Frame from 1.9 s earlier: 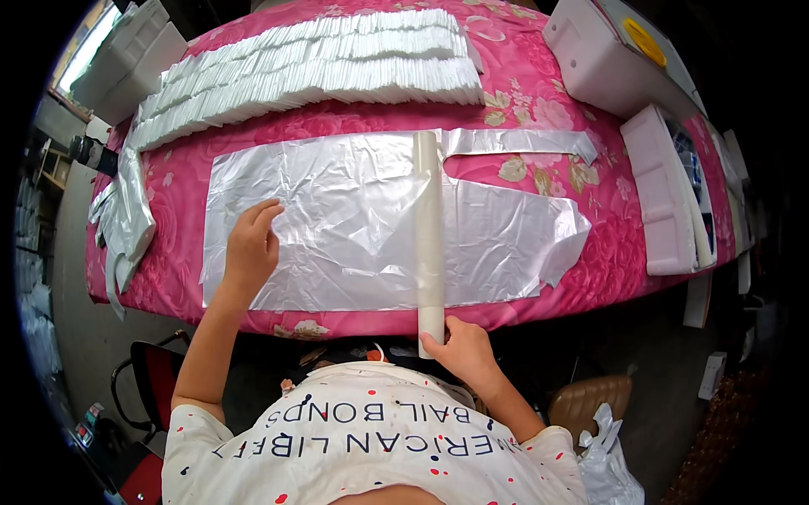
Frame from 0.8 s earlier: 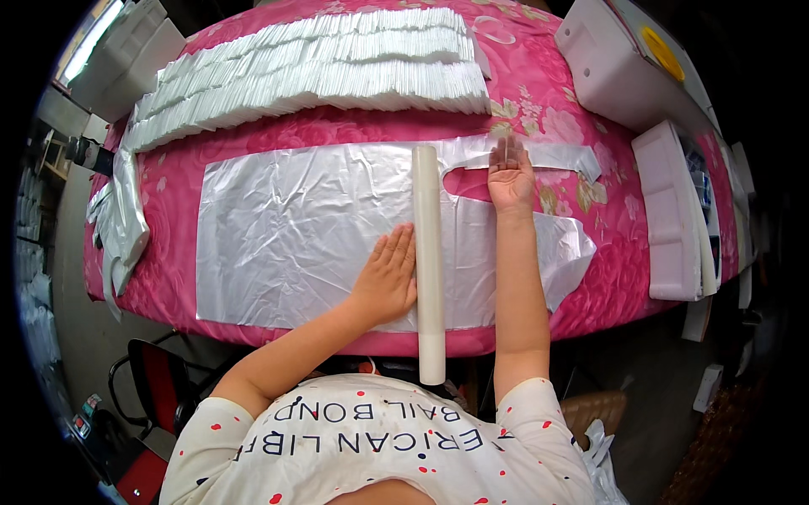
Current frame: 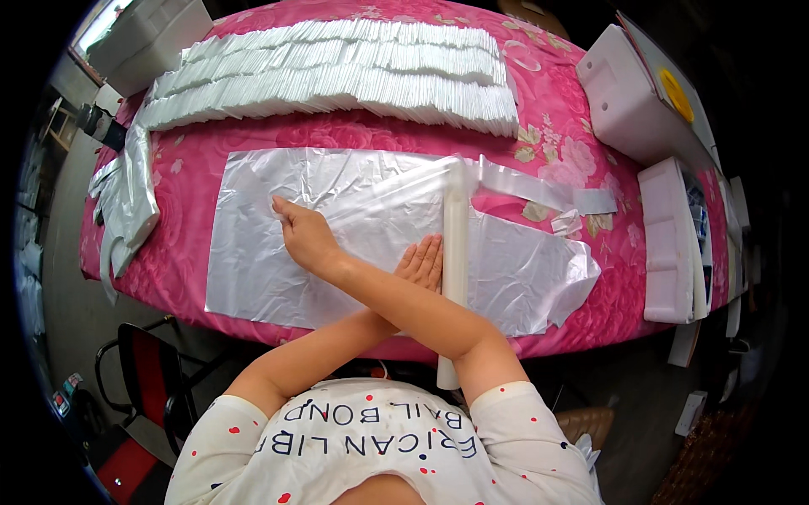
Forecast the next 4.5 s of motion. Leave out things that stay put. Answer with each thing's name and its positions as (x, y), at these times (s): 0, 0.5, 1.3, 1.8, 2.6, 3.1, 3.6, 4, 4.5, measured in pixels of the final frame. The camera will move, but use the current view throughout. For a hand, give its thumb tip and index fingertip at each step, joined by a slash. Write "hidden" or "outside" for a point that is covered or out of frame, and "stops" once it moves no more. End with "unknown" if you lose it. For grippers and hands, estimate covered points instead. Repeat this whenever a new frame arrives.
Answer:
white plastic tube: (455, 268) (455, 268) (439, 275) (274, 266) (212, 248) (305, 241) (327, 310) (323, 311) (297, 361)
thin white plastic apron: (354, 235) (346, 235) (337, 241) (272, 246) (230, 210) (322, 202) (348, 280) (341, 286) (443, 233)
left hand: (438, 284)/(440, 247) (428, 232)/(435, 197) (387, 180)/(399, 179) (204, 302)/(220, 285) (228, 358)/(259, 325) (300, 330)/(308, 313) (299, 359)/(322, 368) (289, 358)/(320, 372) (260, 407)/(275, 395)
right hand: (281, 219)/(277, 200) (466, 190)/(471, 163) (436, 314)/(430, 263) (291, 287)/(276, 255) (194, 241)/(202, 219) (277, 249)/(292, 232) (406, 180)/(408, 179) (377, 219)/(379, 225) (502, 163)/(499, 170)

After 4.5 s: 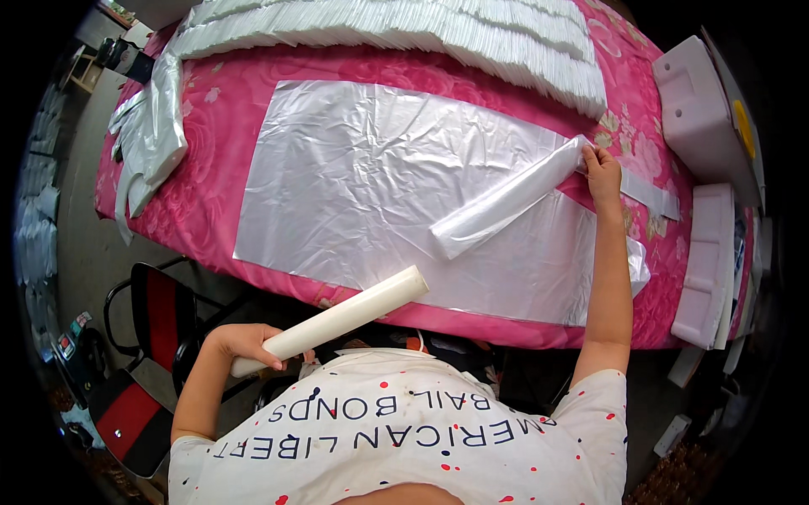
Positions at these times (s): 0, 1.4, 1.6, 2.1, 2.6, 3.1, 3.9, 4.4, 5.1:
white plastic tube: (335, 321) (569, 203) (517, 233) (476, 146) stops
thin white plastic apron: (508, 202) (456, 212) (444, 227) (448, 222) (446, 230) (454, 250) (454, 201) (448, 251) (452, 214)
left hand: (288, 370)/(304, 356) (428, 342)/(449, 288) (417, 328)/(443, 283) (420, 327)/(447, 302) (398, 329)/(422, 312) (423, 269)/(431, 225) (430, 244)/(449, 205) (419, 281)/(442, 260) (436, 228)/(431, 179)
right hand: (580, 143)/(575, 149) (562, 219)/(576, 199) (527, 254)/(538, 225) (485, 163)/(486, 134) (457, 286)/(435, 262) (461, 246)/(456, 237) (466, 230)/(462, 198) (466, 262)/(454, 248) (463, 222)/(463, 234)

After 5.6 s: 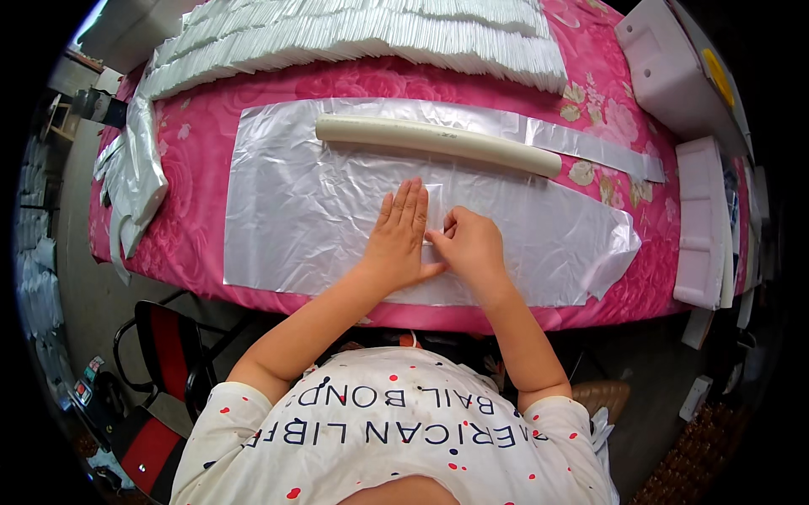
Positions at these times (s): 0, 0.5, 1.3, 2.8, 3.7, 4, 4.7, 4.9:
white plastic tube: (441, 139) (441, 139) (441, 139) (441, 140) (528, 230) (517, 243) (498, 240) (494, 240)
thin white plastic apron: (431, 212) (349, 317) (596, 105) stops
thin white plastic apron: (354, 202) (354, 202) (354, 202) (354, 202) (462, 211) (409, 205) (404, 200) (404, 200)
left hand: (446, 262)/(421, 187) (352, 319)/(363, 319) (376, 317)/(383, 292) (439, 158)/(468, 127) (499, 263)/(497, 256) (326, 222)/(329, 217) (477, 238)/(486, 196) (469, 236)/(476, 194)
right hand: (440, 232)/(450, 234) (361, 246)/(368, 200) (603, 110)/(604, 111) (569, 244)/(585, 216) (485, 312)/(494, 297) (505, 325)/(525, 303) (471, 334)/(495, 326) (485, 290)/(495, 298)

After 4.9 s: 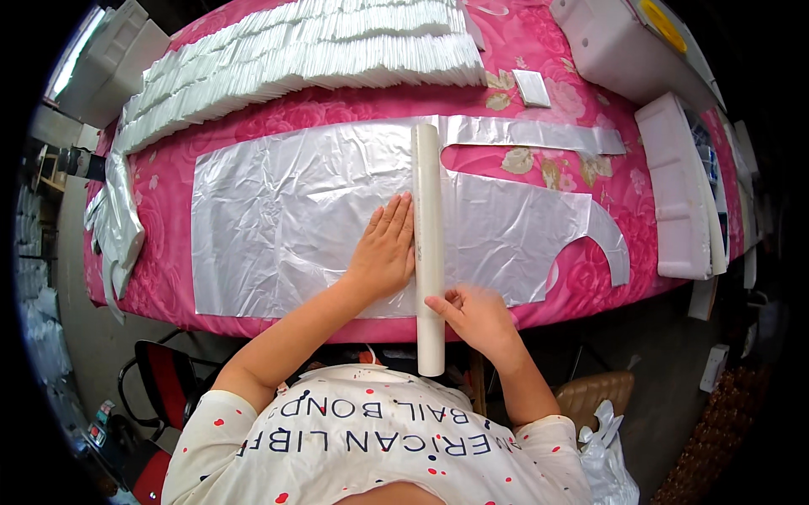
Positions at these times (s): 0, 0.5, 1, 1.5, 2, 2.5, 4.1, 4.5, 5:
white plastic tube: (429, 247) (429, 248) (429, 248) (429, 248) (348, 244) (229, 249) (298, 308) (300, 312) (305, 351)
thin white plastic apron: (335, 221) (336, 219) (319, 216) (305, 225) (285, 232) (233, 230) (315, 278) (321, 276) (410, 202)
left hand: (409, 247)/(410, 204) (412, 252)/(411, 207) (416, 252)/(415, 208) (291, 298)/(297, 256) (217, 294)/(207, 265) (236, 331)/(212, 308) (268, 359)/(306, 373) (271, 379)/(306, 373) (253, 388)/(263, 368)
right hand: (426, 299)/(446, 305) (522, 119)/(509, 109) (318, 121)/(307, 112) (369, 246)/(363, 210) (307, 355)/(294, 325) (226, 270)/(213, 246) (347, 206)/(355, 208) (368, 187)/(376, 194) (481, 126)/(484, 134)

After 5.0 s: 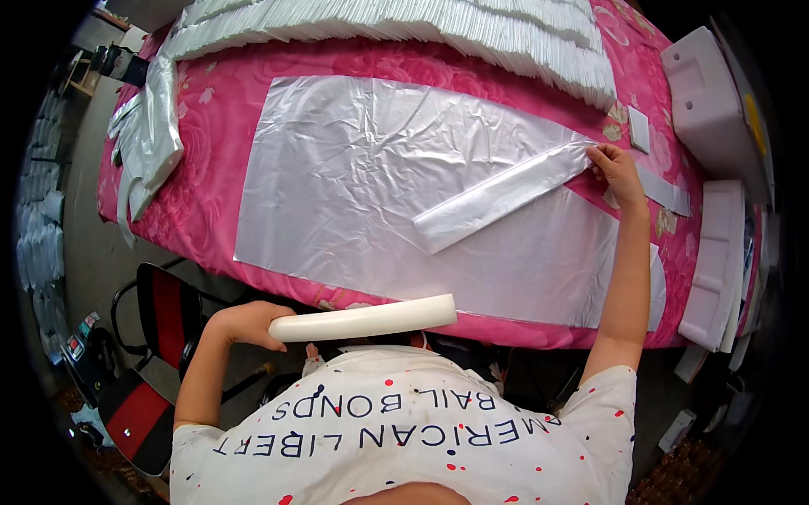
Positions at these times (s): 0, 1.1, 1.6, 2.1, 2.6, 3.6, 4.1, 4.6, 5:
white plastic tube: (354, 323) (488, 182) (571, 197) (479, 194) (493, 154) stops
thin white plastic apron: (503, 196) (463, 216) (468, 206) (460, 223) (463, 227) (468, 217) (475, 198) (475, 205) (458, 260)
left hand: (281, 352)/(296, 330) (432, 338)/(449, 279) (421, 328)/(458, 279) (439, 332)/(466, 297) (414, 329)/(433, 316) (439, 243)/(439, 206) (452, 280)/(463, 222) (441, 247)/(449, 236) (425, 310)/(445, 282)
right hand: (588, 147)/(588, 155) (494, 205)/(504, 160) (577, 227)/(585, 197) (498, 214)/(488, 184) (490, 243)/(468, 217) (477, 241)/(475, 233) (484, 233)/(505, 203) (491, 233)/(482, 203) (470, 290)/(462, 277)

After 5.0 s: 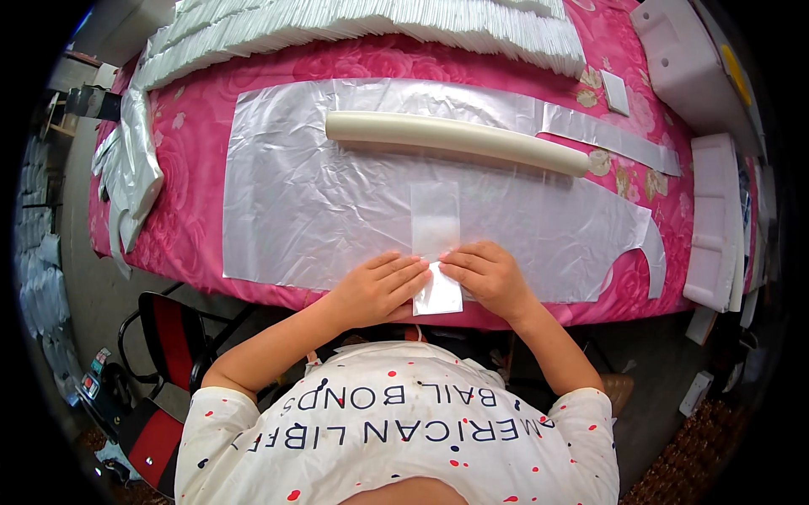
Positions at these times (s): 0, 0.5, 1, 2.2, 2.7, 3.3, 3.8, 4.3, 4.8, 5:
white plastic tube: (460, 136) (460, 136) (460, 136) (460, 136) (460, 136) (460, 136) (438, 183) (465, 198) (482, 218) (490, 224)
thin white plastic apron: (436, 249) (436, 219) (435, 207) (347, 309) (370, 307) (621, 98) stops
left hand: (414, 303)/(429, 272) (414, 237)/(396, 190) (448, 265)/(469, 233) (347, 309)/(357, 305) (358, 314)/(362, 301) (375, 290)/(383, 273) (443, 247)/(444, 185) (479, 260)/(482, 198) (489, 283)/(501, 224) (498, 290)/(511, 232)
right hand: (457, 278)/(446, 265) (456, 229)/(457, 234) (452, 217)/(457, 233) (368, 259)/(374, 204) (396, 296)/(400, 290) (627, 102)/(642, 99) (501, 264)/(506, 221) (641, 252)/(654, 241) (660, 260)/(669, 250) (534, 244)/(545, 211)

